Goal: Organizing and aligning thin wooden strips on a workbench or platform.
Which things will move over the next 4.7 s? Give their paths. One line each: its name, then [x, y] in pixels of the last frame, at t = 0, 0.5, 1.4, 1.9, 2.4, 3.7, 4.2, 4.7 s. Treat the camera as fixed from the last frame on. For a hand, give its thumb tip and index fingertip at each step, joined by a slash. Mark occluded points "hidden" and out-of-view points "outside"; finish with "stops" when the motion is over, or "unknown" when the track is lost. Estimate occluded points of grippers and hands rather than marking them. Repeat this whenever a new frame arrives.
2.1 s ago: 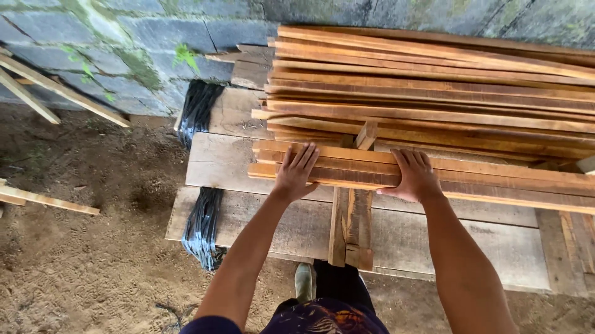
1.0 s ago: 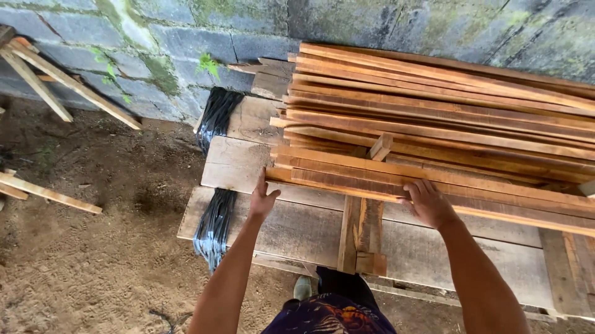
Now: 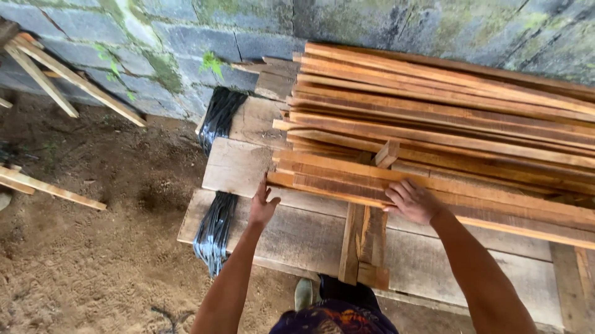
small bundle of thin wooden strips: [434, 198] [427, 193] [427, 195] [429, 195] [426, 188] [431, 194] stops
left hand: [281, 199]/[266, 169] [277, 199]/[264, 169] [279, 197]/[265, 170] [276, 195]/[265, 169] [267, 161]/[270, 157] [288, 158]/[273, 162] [279, 149]/[275, 154] [281, 170]/[275, 172]
right hand: [386, 205]/[387, 189] [378, 203]/[364, 188] [354, 196]/[342, 182] [354, 196]/[340, 182] [349, 189]/[341, 171] [332, 178]/[337, 165] [336, 180]/[343, 166] [338, 183]/[345, 168]

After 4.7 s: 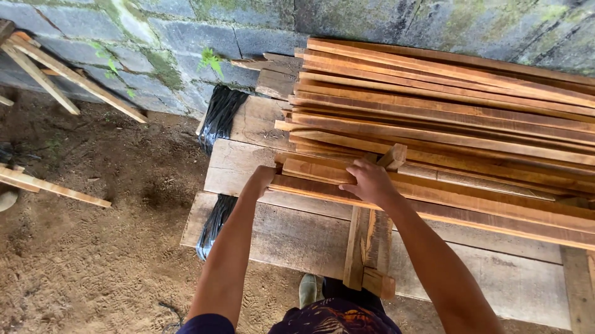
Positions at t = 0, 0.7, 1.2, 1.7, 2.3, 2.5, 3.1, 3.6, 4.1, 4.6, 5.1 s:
small bundle of thin wooden strips: [435, 199] [439, 198] [432, 193] [433, 193] [431, 194] [431, 194] [431, 193] [429, 195] [421, 193] [431, 197] [434, 190]
left hand: [283, 172]/[277, 173] [268, 166]/[275, 175] [265, 170]/[271, 167] [270, 166]/[272, 165] [264, 169]/[270, 170] [266, 167]/[272, 169] [265, 161]/[271, 159] [266, 162]/[272, 163] [270, 160]/[279, 153] [270, 169]/[271, 159] [312, 197]/[316, 151]
right hand: [342, 188]/[349, 172] [340, 189]/[347, 174] [329, 180]/[336, 168] [327, 180]/[334, 164] [325, 181]/[328, 165] [324, 181]/[327, 166] [324, 177]/[322, 166] [326, 172]/[328, 152] [327, 167]/[338, 164] [323, 168]/[332, 161] [352, 201]/[356, 159]

